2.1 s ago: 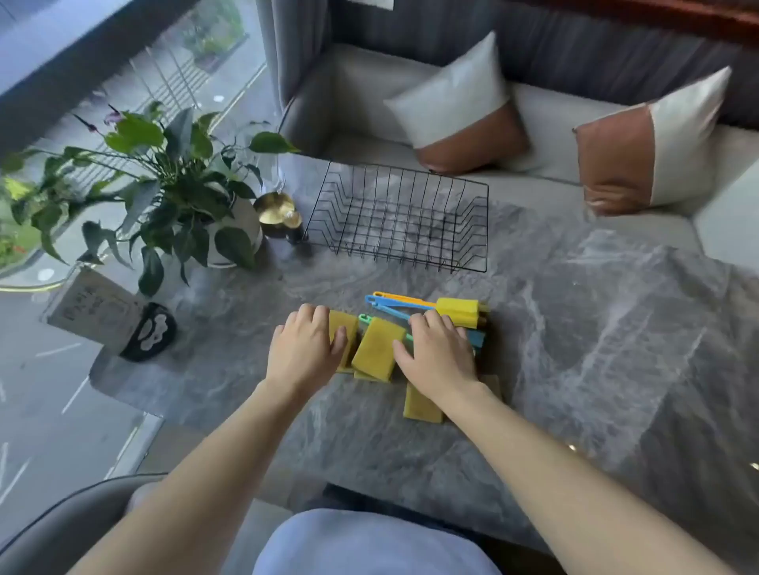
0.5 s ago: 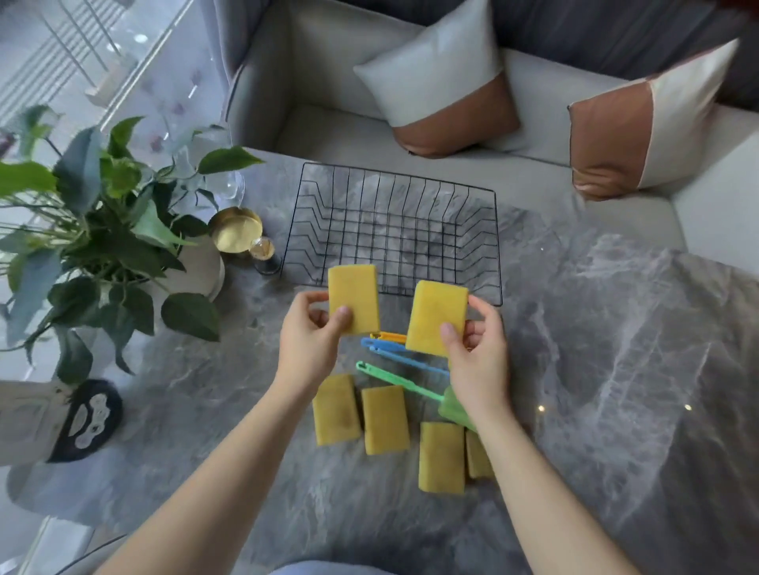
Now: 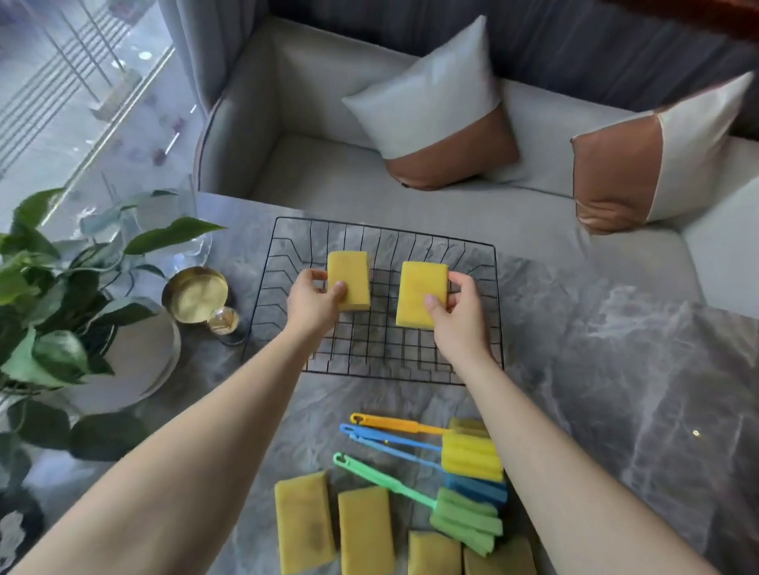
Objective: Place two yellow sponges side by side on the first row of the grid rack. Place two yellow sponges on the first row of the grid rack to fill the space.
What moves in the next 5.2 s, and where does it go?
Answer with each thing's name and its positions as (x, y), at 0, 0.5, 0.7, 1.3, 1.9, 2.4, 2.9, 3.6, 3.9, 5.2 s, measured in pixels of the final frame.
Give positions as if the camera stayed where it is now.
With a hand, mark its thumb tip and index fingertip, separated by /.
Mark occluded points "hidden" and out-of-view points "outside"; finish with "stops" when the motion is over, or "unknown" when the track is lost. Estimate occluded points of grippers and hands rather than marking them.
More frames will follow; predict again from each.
yellow sponge: (349, 280) (314, 273) stops
yellow sponge: (422, 294) (391, 283) (378, 283) (354, 279) stops
yellow sponge: (305, 522) (305, 522) (305, 522) (305, 522) (305, 522) (310, 499) (310, 501) (329, 437) (362, 362) (395, 286)
yellow sponge: (366, 531) (366, 531) (366, 531) (366, 531) (366, 531) (370, 511) (361, 512) (412, 439) (454, 377) (445, 287)
left hand: (340, 280)/(327, 275) (320, 298)/(299, 273) (303, 318)/(272, 283) (310, 322)/(275, 284) (288, 448)/(260, 410) (303, 535)/(276, 508) (295, 530)/(278, 498) (317, 460)/(298, 424) (351, 373)/(334, 346) (381, 297)/(365, 262)
right hand: (429, 294)/(444, 275) (397, 283)/(409, 267) (384, 281)/(398, 267) (361, 279)/(373, 267) (380, 402)/(388, 389) (375, 534)/(395, 506) (361, 541)/(381, 506) (422, 467)/(444, 439) (467, 395)/(491, 371) (460, 286)/(470, 275)

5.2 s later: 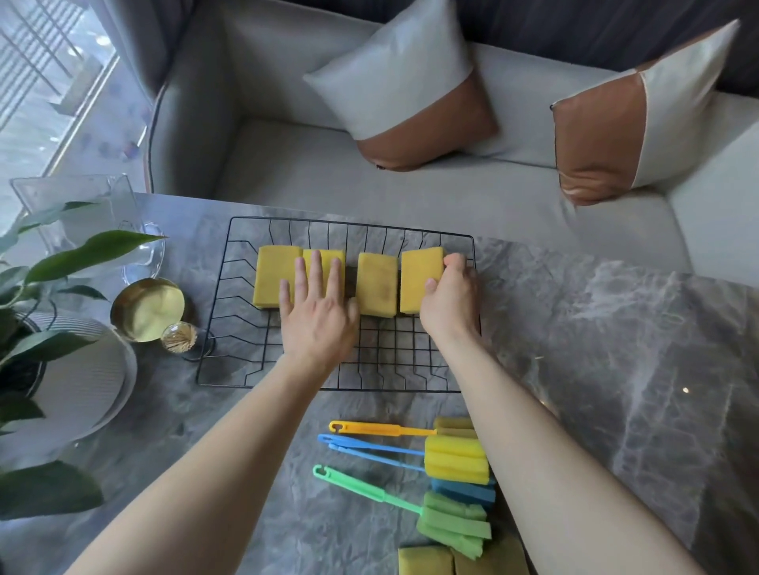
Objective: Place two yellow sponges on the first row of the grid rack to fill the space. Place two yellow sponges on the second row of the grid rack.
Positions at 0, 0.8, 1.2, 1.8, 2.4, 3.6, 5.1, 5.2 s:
yellow sponge: (420, 280) (405, 283) stops
yellow sponge: (426, 562) (426, 562) (426, 562) (426, 562) (426, 562) outside (284, 267) (280, 265)
yellow sponge: (492, 557) (492, 557) (492, 557) (492, 557) (492, 557) outside (359, 282) (346, 273)
left hand: (351, 298)/(331, 261) (348, 295)/(335, 260) (349, 295)/(336, 260) (340, 420)/(318, 375) outside outside (272, 267)/(264, 264) (267, 263)/(260, 260)
right hand: (435, 279)/(445, 266) (423, 292)/(427, 272) (397, 295)/(425, 266) (466, 425)/(478, 398) outside/(519, 573) outside (371, 272)/(386, 269) (358, 261)/(372, 259)

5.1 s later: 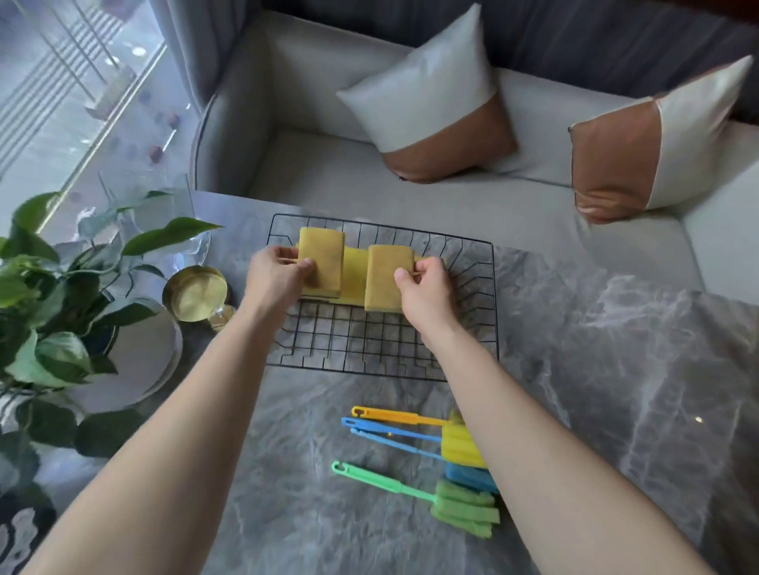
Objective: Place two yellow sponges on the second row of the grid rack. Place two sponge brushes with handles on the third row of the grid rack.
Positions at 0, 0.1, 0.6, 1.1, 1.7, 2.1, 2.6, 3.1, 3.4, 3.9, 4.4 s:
yellow sponge: (388, 277) (376, 269) (354, 263) (351, 259) stops
yellow sponge brush with blue handle: (429, 437) (429, 437) (429, 437) (429, 437) (429, 437) (429, 437) (441, 433) (408, 429) (380, 447) (355, 455) (326, 430)
blue sponge brush: (432, 455) (432, 455) (432, 455) (432, 455) (432, 455) (432, 455) (432, 455) (434, 455) (425, 445) (420, 447) (443, 393)
left hand: (312, 259)/(303, 257) (307, 255)/(299, 253) (290, 253)/(288, 244) (300, 263)/(288, 234) (302, 274)/(280, 242) (345, 422)/(334, 395) (461, 478)/(456, 422) (452, 455)/(451, 415) (426, 459)/(423, 420) (408, 453)/(406, 424) (389, 418)/(382, 378)
right hand: (400, 268)/(413, 267) (388, 258)/(400, 258) (366, 253)/(377, 255) (362, 250)/(374, 251) (366, 262)/(383, 260) (461, 413)/(467, 406) (483, 481)/(494, 445) (497, 491)/(502, 468) (481, 482)/(487, 450) (471, 479)/(474, 460) (502, 413)/(506, 400)

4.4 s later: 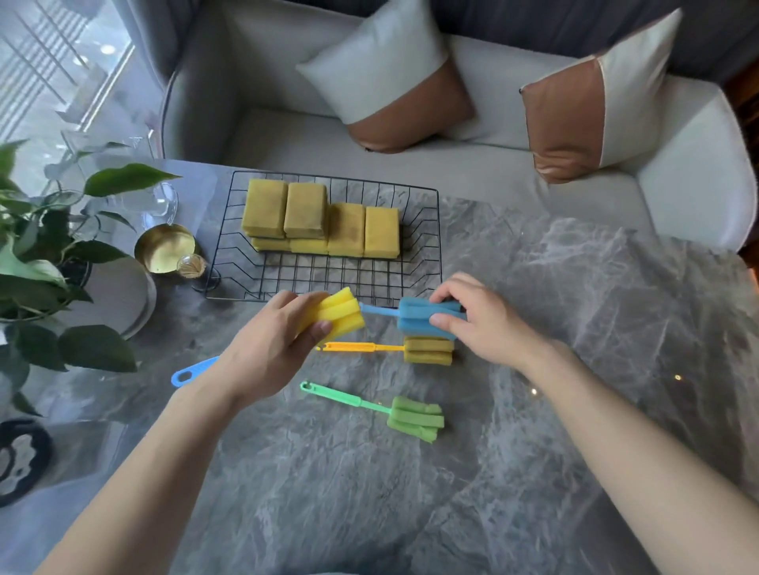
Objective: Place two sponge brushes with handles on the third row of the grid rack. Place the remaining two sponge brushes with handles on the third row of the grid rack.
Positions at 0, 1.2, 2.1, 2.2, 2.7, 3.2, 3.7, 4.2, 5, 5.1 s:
yellow sponge brush with blue handle: (280, 339) (322, 286) (324, 285) (323, 285) (348, 280) (362, 287) stops
blue sponge brush: (387, 312) (363, 265) stops
left hand: (327, 318)/(326, 294) (354, 287)/(359, 269) (355, 283)/(362, 267) (355, 284)/(361, 268) (385, 282)/(389, 266) (395, 291)/(385, 268) (387, 287)/(376, 255) (382, 287)/(372, 254) (417, 427)/(410, 399) (416, 422)/(407, 396)
right hand: (433, 319)/(435, 308) (396, 260)/(398, 256) (390, 262)/(391, 257) (391, 261)/(392, 255) (396, 262)/(395, 254) (400, 267)/(399, 254) (403, 284)/(401, 258) (410, 281)/(413, 252) (422, 361)/(427, 332) (423, 360)/(426, 332)

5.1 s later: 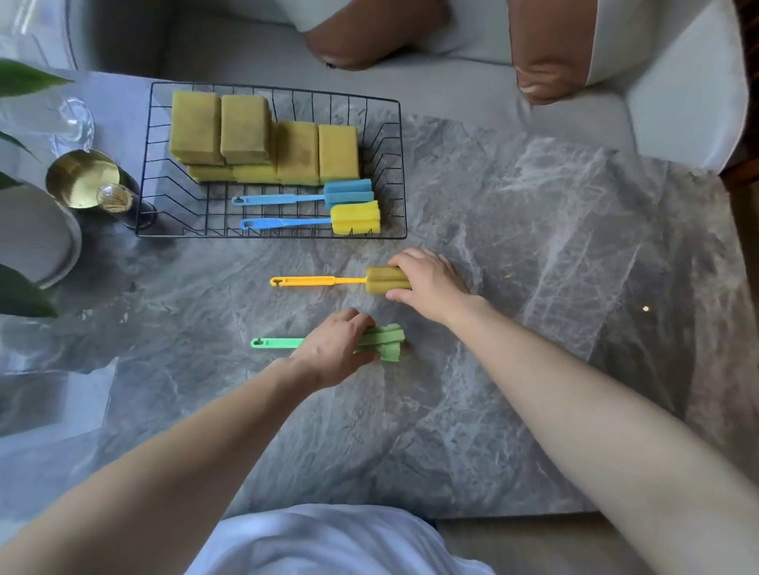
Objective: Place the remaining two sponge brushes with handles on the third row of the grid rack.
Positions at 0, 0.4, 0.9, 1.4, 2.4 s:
dark yellow sponge brush with orange handle: (351, 280) (351, 278) (325, 212) (318, 184) (316, 186)
green sponge brush: (334, 343) (308, 339) (278, 287) (287, 206) (316, 214)
left hand: (377, 355)/(370, 331) (350, 333)/(341, 320) (328, 278)/(324, 255) (340, 208)/(333, 184) (356, 220)/(339, 167)
right hand: (385, 294)/(389, 265) (386, 291)/(391, 278) (378, 219)/(383, 205) (353, 193)/(361, 176) (365, 215)/(360, 171)

